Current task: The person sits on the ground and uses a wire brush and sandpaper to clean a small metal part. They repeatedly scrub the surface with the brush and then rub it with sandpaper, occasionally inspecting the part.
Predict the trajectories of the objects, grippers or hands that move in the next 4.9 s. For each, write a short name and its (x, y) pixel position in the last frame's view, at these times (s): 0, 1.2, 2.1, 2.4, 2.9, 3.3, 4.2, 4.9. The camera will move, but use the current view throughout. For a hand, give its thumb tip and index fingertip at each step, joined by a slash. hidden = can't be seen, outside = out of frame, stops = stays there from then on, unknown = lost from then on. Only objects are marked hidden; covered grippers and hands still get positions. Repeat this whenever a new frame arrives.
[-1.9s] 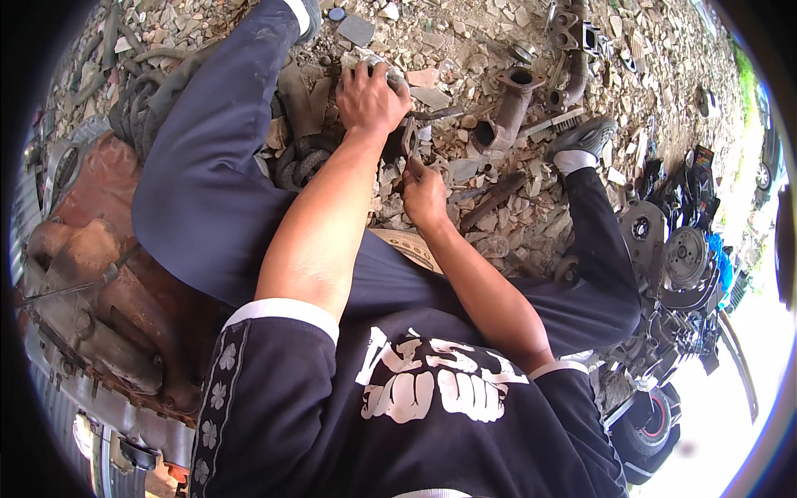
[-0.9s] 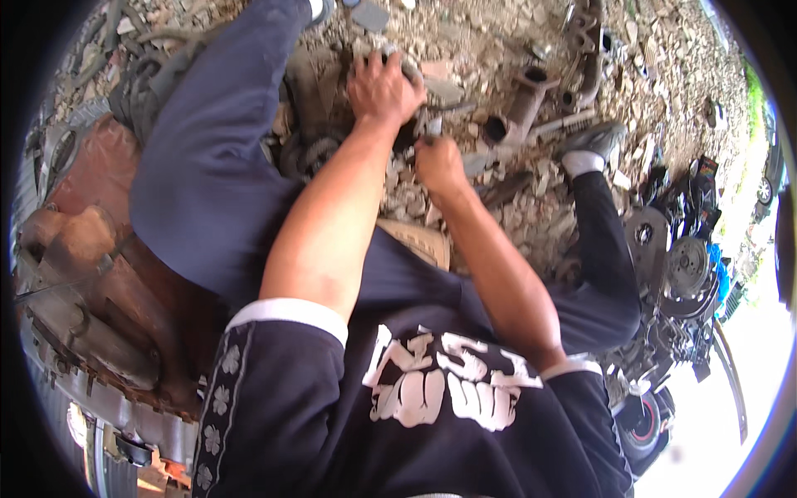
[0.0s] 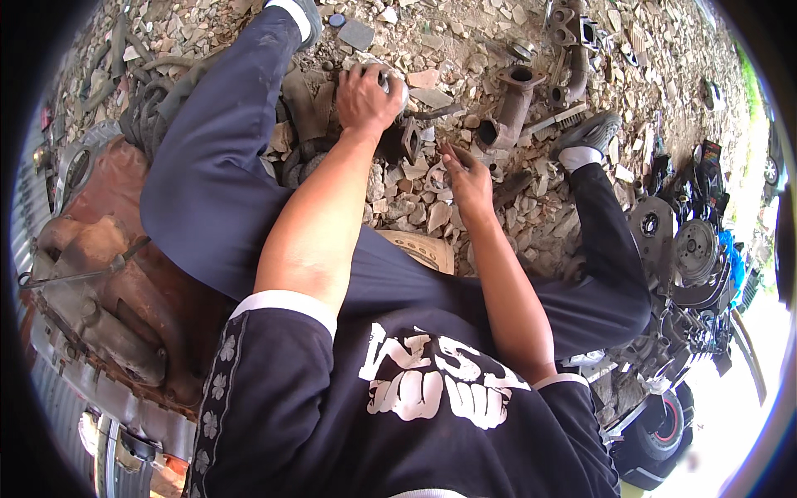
reddish-brown sandpaper: (446, 149) (415, 145) (411, 136) (416, 144) (427, 140) (430, 143) (413, 147) (413, 142)
right hand: (444, 157)/(446, 149) (415, 149)/(413, 145) (434, 152)/(415, 147) (426, 153)/(413, 148) (437, 141)/(433, 138) (442, 147)/(434, 137) (415, 159)/(412, 149) (418, 137)/(412, 145)

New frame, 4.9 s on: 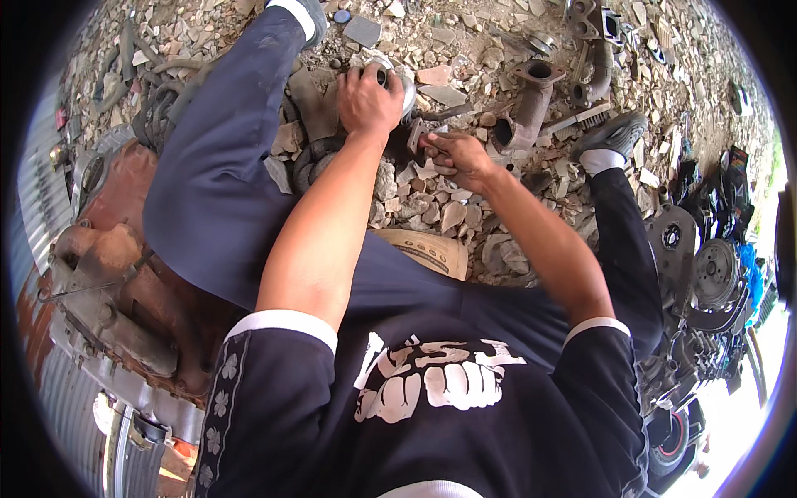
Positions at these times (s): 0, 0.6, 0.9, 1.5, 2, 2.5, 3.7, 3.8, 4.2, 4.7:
reddish-brown sandpaper: (426, 142) (427, 139) (424, 140) (427, 148) (438, 133) (451, 127) (435, 134) (436, 134) (437, 137) (431, 132)
right hand: (431, 137)/(425, 145) (434, 136)/(427, 140) (430, 133)/(424, 137) (432, 151)/(426, 144) (451, 136)/(440, 129) (464, 127)/(450, 120) (430, 136)/(439, 132) stops

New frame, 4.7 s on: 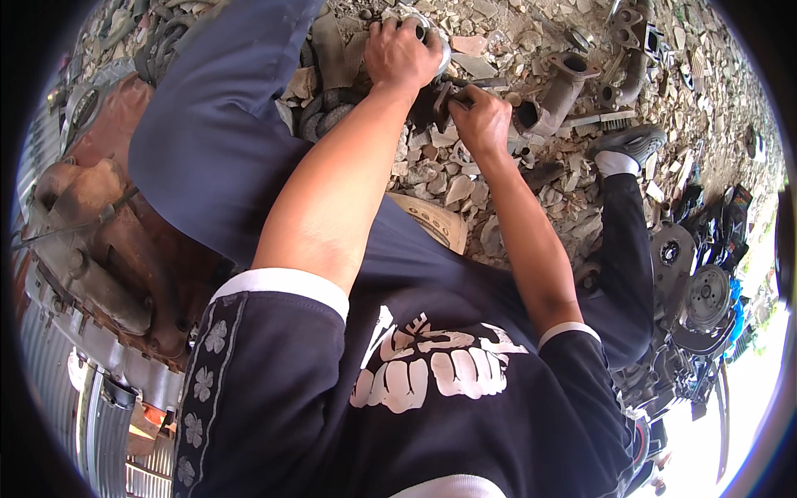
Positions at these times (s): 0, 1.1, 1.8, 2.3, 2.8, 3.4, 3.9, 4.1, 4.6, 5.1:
reddish-brown sandpaper: (456, 100) (486, 128) (478, 109) (464, 94) (445, 105) (446, 99) (445, 101) (452, 95) (453, 98) (595, 140)
right hand: (454, 105)/(464, 102) (485, 125)/(498, 130) (482, 110)/(481, 108) (460, 96)/(467, 91) (443, 105)/(452, 95) (442, 112)/(449, 99) (444, 107)/(449, 97) (445, 106)/(450, 96) (447, 106)/(454, 95) (613, 171)/(603, 139)

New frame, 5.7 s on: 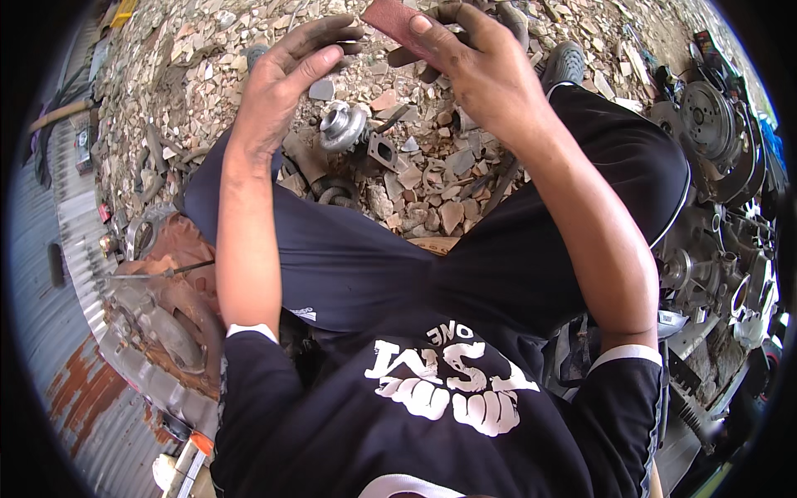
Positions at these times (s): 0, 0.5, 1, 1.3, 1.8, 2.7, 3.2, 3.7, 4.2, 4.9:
reddish-brown sandpaper: (396, 22) (406, 36) (405, 24) (403, 32) (406, 36) (427, 32) (439, 27) (453, 30) (533, 82) (403, 171)
left hand: (339, 47)/(350, 25) (387, 37)/(390, 10) (372, 26)/(371, 2) (380, 29)/(381, 1) (385, 28)/outside (404, 26)/(408, 12) (427, 58)/(432, 14) (443, 59)/(438, 30) (358, 107)/(344, 97) (358, 122)/(350, 115)
right hand: (415, 15)/(423, 24) (429, 13)/(428, 23) (445, 18)/(452, 8) (430, 35)/(437, 30) (438, 39)/(436, 31) (431, 42)/(438, 24) (438, 31)/(460, 18) (452, 27)/(455, 20) (533, 83)/(527, 81) (402, 171)/(407, 165)

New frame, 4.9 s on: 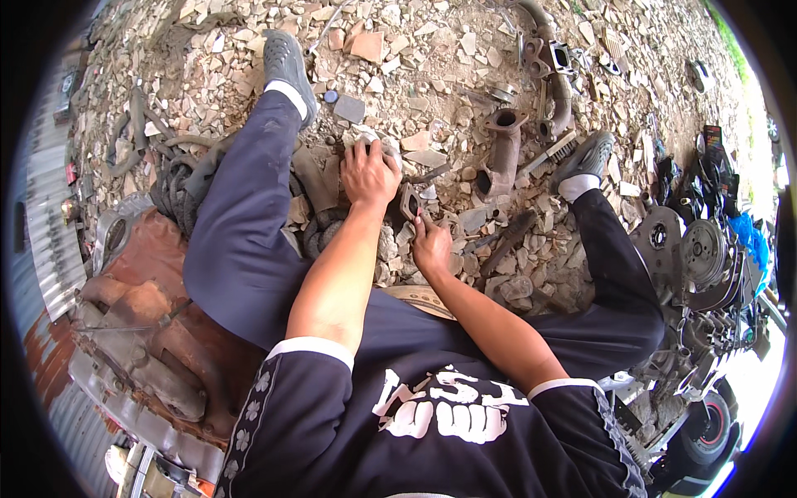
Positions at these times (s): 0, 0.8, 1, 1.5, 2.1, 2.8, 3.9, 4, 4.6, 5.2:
reddish-brown sandpaper: (417, 217) (421, 214) (421, 213) (423, 217) (424, 224) (424, 219) (415, 195) (414, 197) (426, 200) (416, 196)
right hand: (418, 218)/(421, 211) (420, 221)/(421, 208) (418, 221)/(419, 208) (422, 223)/(424, 211) (421, 227)/(422, 215) (422, 223)/(422, 214) (412, 208)/(414, 191) (411, 209)/(414, 192) (421, 202)/(421, 192) (416, 202)/(416, 187)

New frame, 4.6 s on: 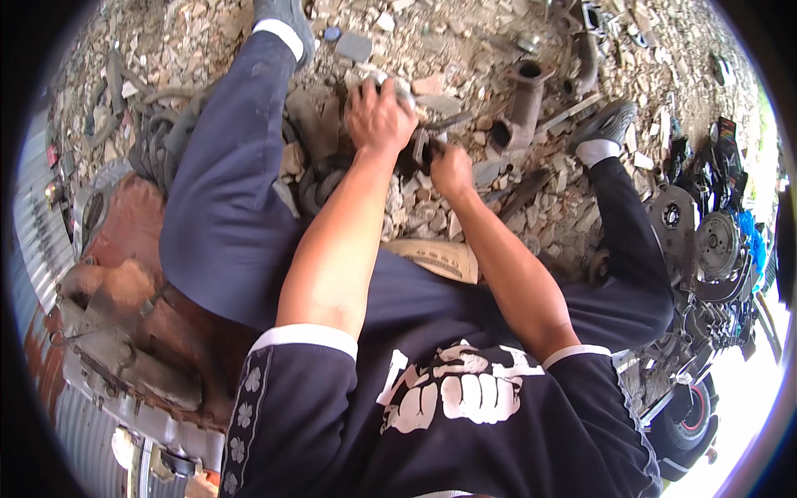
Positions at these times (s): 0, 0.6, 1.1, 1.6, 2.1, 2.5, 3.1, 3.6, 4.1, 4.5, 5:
reddish-brown sandpaper: (435, 149) (426, 145) (442, 171) (693, 123) (713, 130) (714, 140) (737, 145) (745, 145) (741, 180) (739, 184) (752, 183)
short rusty elbow pipe: (523, 107) (523, 107) (523, 107) (523, 107) (523, 107) (520, 102) (521, 131) (543, 156) (560, 155) stops
left hand: (398, 100)/(389, 87) (394, 99)/(385, 85) (391, 98)/(382, 84) (377, 84)/(369, 72) (493, 147)/(488, 106) (488, 145)/(482, 108) (479, 161)/(478, 126) (549, 110)/(537, 96) (560, 95)/(542, 64) (540, 87)/(525, 63) (494, 46)/(482, 47)
right hand: (430, 151)/(429, 140) (425, 152)/(425, 135) (438, 173)/(438, 171) (700, 152)/(694, 125) (719, 163)/(708, 131) (720, 155)/(717, 134) (745, 159)/(739, 140) (753, 164)/(750, 144) (745, 197)/(748, 182) (742, 200)/(745, 185) (756, 200)/(755, 181)

